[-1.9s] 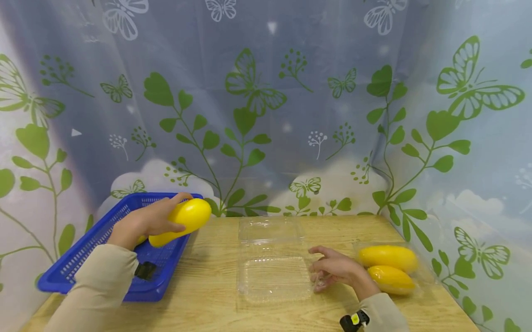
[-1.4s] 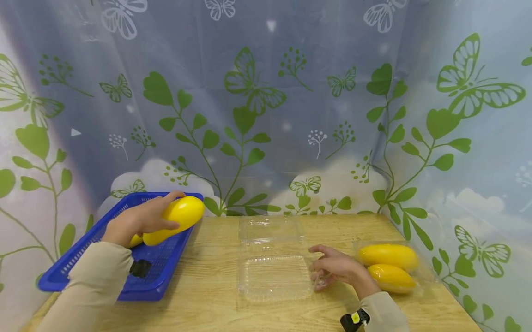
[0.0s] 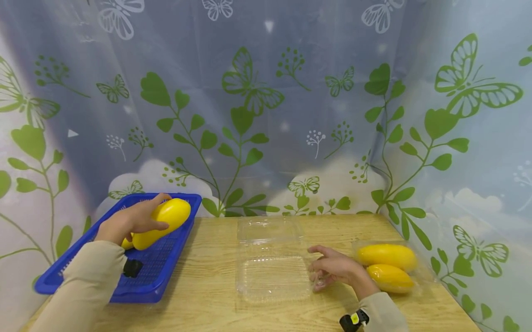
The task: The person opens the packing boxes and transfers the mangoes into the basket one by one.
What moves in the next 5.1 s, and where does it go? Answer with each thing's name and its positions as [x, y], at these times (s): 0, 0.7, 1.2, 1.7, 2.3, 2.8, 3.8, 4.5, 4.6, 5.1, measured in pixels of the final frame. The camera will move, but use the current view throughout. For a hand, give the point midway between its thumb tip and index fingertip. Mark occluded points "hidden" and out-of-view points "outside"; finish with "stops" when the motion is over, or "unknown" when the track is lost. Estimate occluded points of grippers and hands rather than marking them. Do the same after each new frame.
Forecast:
left hand: [176, 210] [173, 212] [174, 211] [175, 212] [172, 215] [172, 219] stops

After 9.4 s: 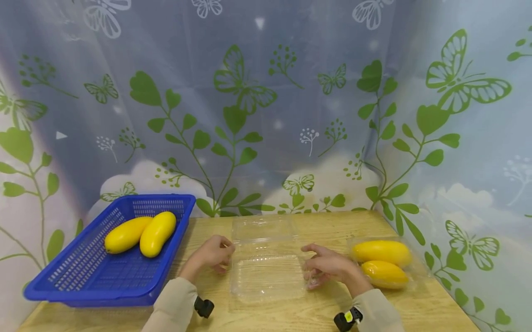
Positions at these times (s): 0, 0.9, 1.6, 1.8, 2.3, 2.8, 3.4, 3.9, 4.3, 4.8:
clear plastic clamshell box: [267, 261] [255, 259] [243, 258] [240, 257] [234, 256] [228, 256] stops
left hand: [236, 243] [226, 247] [212, 247] [211, 244] [205, 236] [202, 241] [229, 228] [268, 237] [291, 246] [298, 254]
right hand: [300, 252] [289, 252] [279, 252] [277, 251] [270, 252] [264, 252] [289, 237] [353, 222] unknown

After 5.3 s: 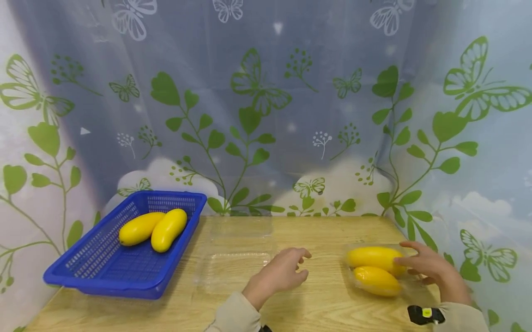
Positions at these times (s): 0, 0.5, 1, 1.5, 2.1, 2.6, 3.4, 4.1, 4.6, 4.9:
clear plastic clamshell box: [379, 268] [345, 265] [326, 267] [324, 267] [323, 267] stops
yellow mango: [377, 259] [344, 255] [326, 256] [323, 257] [322, 256] stops
small orange-yellow mango: [377, 281] [341, 276] [321, 278] [318, 278] stops
right hand: [389, 246] [356, 241] [342, 244] [338, 244] [338, 244] [337, 244] [332, 255] [332, 260] stops

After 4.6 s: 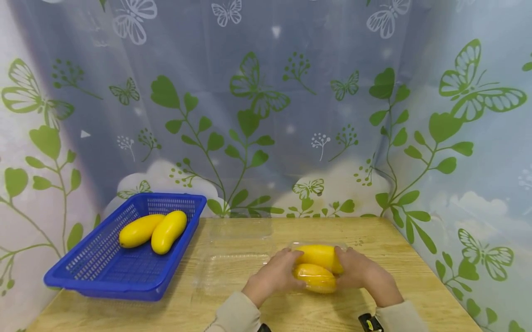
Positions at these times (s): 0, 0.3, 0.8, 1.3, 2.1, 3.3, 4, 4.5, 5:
clear plastic clamshell box: [319, 267] [318, 268] [318, 266] [315, 265] [317, 264] [317, 263] [316, 261] [316, 255] [314, 253]
left hand: [303, 265] [303, 265] [302, 264] [299, 263] [298, 254] [297, 253] [293, 245] [290, 224] [289, 222]
right hand: [331, 259] [333, 261] [337, 259] [334, 259] [348, 249] [341, 255] stops

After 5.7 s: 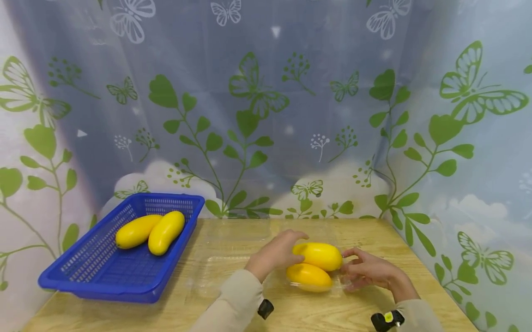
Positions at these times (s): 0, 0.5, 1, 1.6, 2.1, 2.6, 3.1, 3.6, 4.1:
yellow mango: [314, 255] [315, 255] [316, 255] [317, 255] [317, 256] [321, 252] [324, 248] [314, 245] [291, 243]
left hand: [305, 244] [312, 248] [314, 248] [319, 250] [322, 252] [325, 248] [328, 243] [318, 239] [297, 236]

